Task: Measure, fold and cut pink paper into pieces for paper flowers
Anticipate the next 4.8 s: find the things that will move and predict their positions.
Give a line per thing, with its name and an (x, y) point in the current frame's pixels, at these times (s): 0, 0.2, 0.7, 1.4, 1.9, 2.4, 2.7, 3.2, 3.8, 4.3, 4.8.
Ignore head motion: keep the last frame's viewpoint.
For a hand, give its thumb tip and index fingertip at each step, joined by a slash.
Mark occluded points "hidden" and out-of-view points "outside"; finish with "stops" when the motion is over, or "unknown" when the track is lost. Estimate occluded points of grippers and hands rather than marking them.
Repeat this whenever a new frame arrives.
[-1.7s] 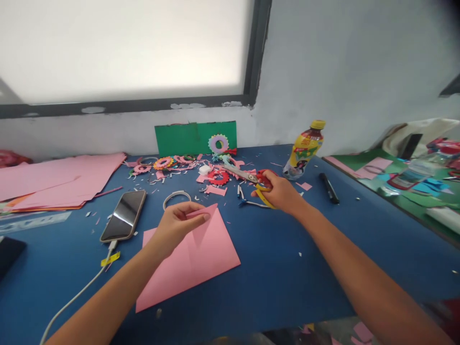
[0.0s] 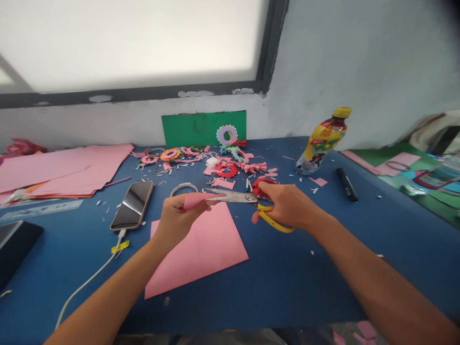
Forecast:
red and yellow handled scissors: (255, 199) (255, 200) (255, 199) (258, 193) (267, 182) (271, 186) stops
small folded pink paper piece: (201, 198) (200, 199) (199, 198) (201, 197) (208, 201) (218, 212) (224, 223) (228, 230) (226, 233) stops
left hand: (209, 203)/(214, 203) (210, 202)/(213, 203) (212, 202)/(213, 202) (213, 200)/(214, 202) (204, 191)/(218, 203) (228, 212)/(226, 207) (225, 215)/(226, 216) (214, 225)/(220, 224) (211, 233)/(220, 236) (216, 236)/(221, 236) (214, 236)/(222, 236)
right hand: (250, 211)/(260, 198) (250, 211)/(261, 200) (251, 210)/(265, 202) (253, 202)/(269, 200) (268, 190)/(273, 181) (229, 220)/(224, 210) (231, 221)/(230, 219) (236, 222)/(227, 219) (241, 236)/(231, 239) (241, 239)/(233, 243) (242, 242)/(233, 245)

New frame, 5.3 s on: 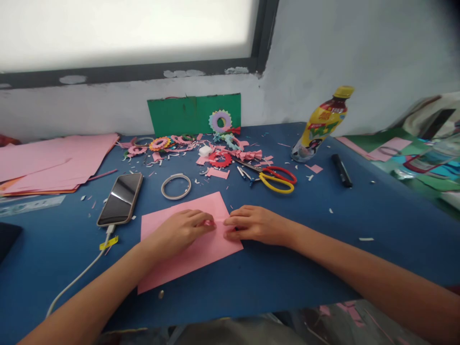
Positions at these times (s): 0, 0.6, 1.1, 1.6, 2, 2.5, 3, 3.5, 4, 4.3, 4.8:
small folded pink paper piece: (219, 226) (223, 226) (225, 223) (240, 219) (240, 227) (242, 225) (235, 223) (237, 223) (241, 223) stops
left hand: (207, 229)/(215, 228) (211, 237)/(219, 234) (199, 228)/(207, 227) (236, 224)/(237, 215) (237, 235)/(238, 217) (242, 235)/(240, 220) (230, 221)/(235, 221) (233, 224)/(235, 214) (246, 215)/(242, 214) (248, 216)/(242, 213) (244, 223)/(241, 222)
right hand: (235, 235)/(227, 237) (235, 238)/(225, 240) (250, 230)/(231, 231) (254, 232)/(236, 230) (251, 241)/(235, 226) (249, 248)/(239, 220) (249, 236)/(237, 216) (253, 222)/(240, 214) (248, 220)/(243, 219) (250, 217)/(246, 214) (249, 223)/(246, 220)

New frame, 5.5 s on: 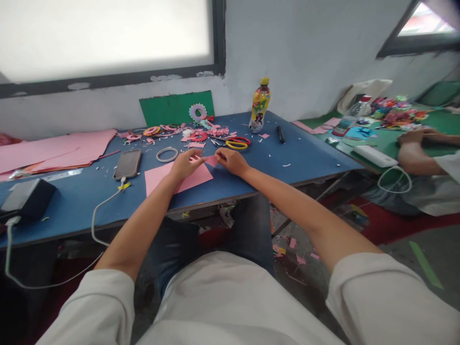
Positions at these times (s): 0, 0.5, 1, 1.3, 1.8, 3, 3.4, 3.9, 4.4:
small folded pink paper piece: (210, 160) (211, 160) (212, 164) (211, 160) (209, 161) (209, 159) (207, 156) (189, 155) (197, 171)
left hand: (201, 158)/(201, 155) (207, 163)/(211, 162) (211, 164)/(212, 166) (206, 158)/(207, 161) (205, 161)/(205, 151) (202, 157)/(204, 159) (199, 154)/(202, 156) (181, 155)/(184, 157) (189, 166)/(193, 168)

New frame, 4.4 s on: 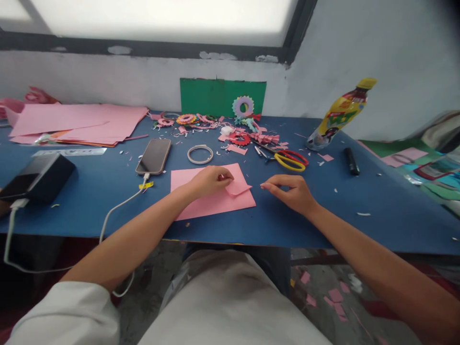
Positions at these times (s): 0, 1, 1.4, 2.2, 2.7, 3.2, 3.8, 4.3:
small folded pink paper piece: (237, 189) (241, 190) (240, 189) (238, 183) (238, 182) (233, 181) (255, 181) (252, 177)
left hand: (228, 180)/(232, 182) (248, 190)/(246, 191) (245, 189)/(246, 191) (244, 189)/(245, 184) (246, 186)/(244, 179) (232, 179)/(230, 178) (250, 183)/(247, 186) (254, 175)/(246, 177)
right hand: (263, 185)/(264, 191) (269, 193)/(262, 200) (262, 192)/(257, 196) (279, 169)/(276, 180) (293, 159)/(291, 172) (289, 160)/(286, 173) (262, 180)/(261, 167) (255, 180)/(251, 167)

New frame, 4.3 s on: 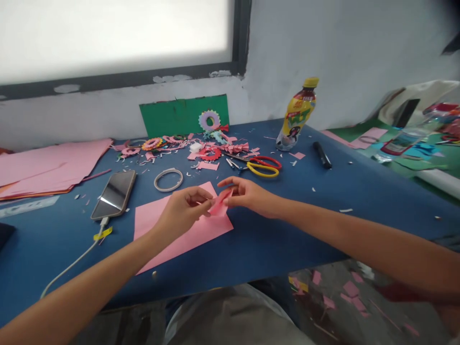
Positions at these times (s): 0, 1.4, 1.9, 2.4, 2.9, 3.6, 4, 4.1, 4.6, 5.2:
small folded pink paper piece: (220, 202) (218, 212) (221, 192) (218, 208) (218, 212) stops
left hand: (219, 201)/(214, 203) (208, 216)/(211, 214) (210, 196)/(212, 202) (207, 204)/(204, 210) (203, 211)/(202, 213) (201, 216)/(209, 216) (202, 217)/(208, 220) (202, 218)/(207, 221) (196, 219)/(201, 225) (195, 229)/(213, 222)
right hand: (224, 204)/(219, 189) (230, 220)/(230, 212) (215, 182)/(210, 185) (217, 195)/(216, 195) (216, 200)/(210, 201) (224, 208)/(216, 210) (224, 203)/(217, 207) stops

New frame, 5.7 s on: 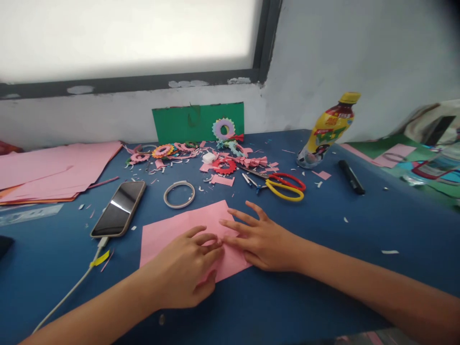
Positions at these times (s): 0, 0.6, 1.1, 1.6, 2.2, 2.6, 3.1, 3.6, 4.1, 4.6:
small folded pink paper piece: (231, 246) (237, 243) (232, 233) (233, 231) (231, 231) (232, 231) (233, 230) (237, 229) (241, 229) (241, 232)
left hand: (216, 274)/(228, 257) (218, 264)/(227, 244) (225, 255)/(230, 252) (217, 268)/(236, 247) (215, 264)/(231, 252) (217, 266)/(233, 245) (219, 267)/(234, 248) (234, 238)/(233, 231) (228, 238)/(236, 238) (239, 253)/(240, 234)
right hand: (240, 249)/(224, 240) (251, 255)/(235, 226) (244, 244)/(238, 246) (235, 232)/(241, 230) (235, 229)/(242, 229) (235, 231)/(242, 229) (236, 229)/(242, 229) (250, 249)/(251, 255) (254, 240)/(253, 247) (257, 238)/(254, 244)

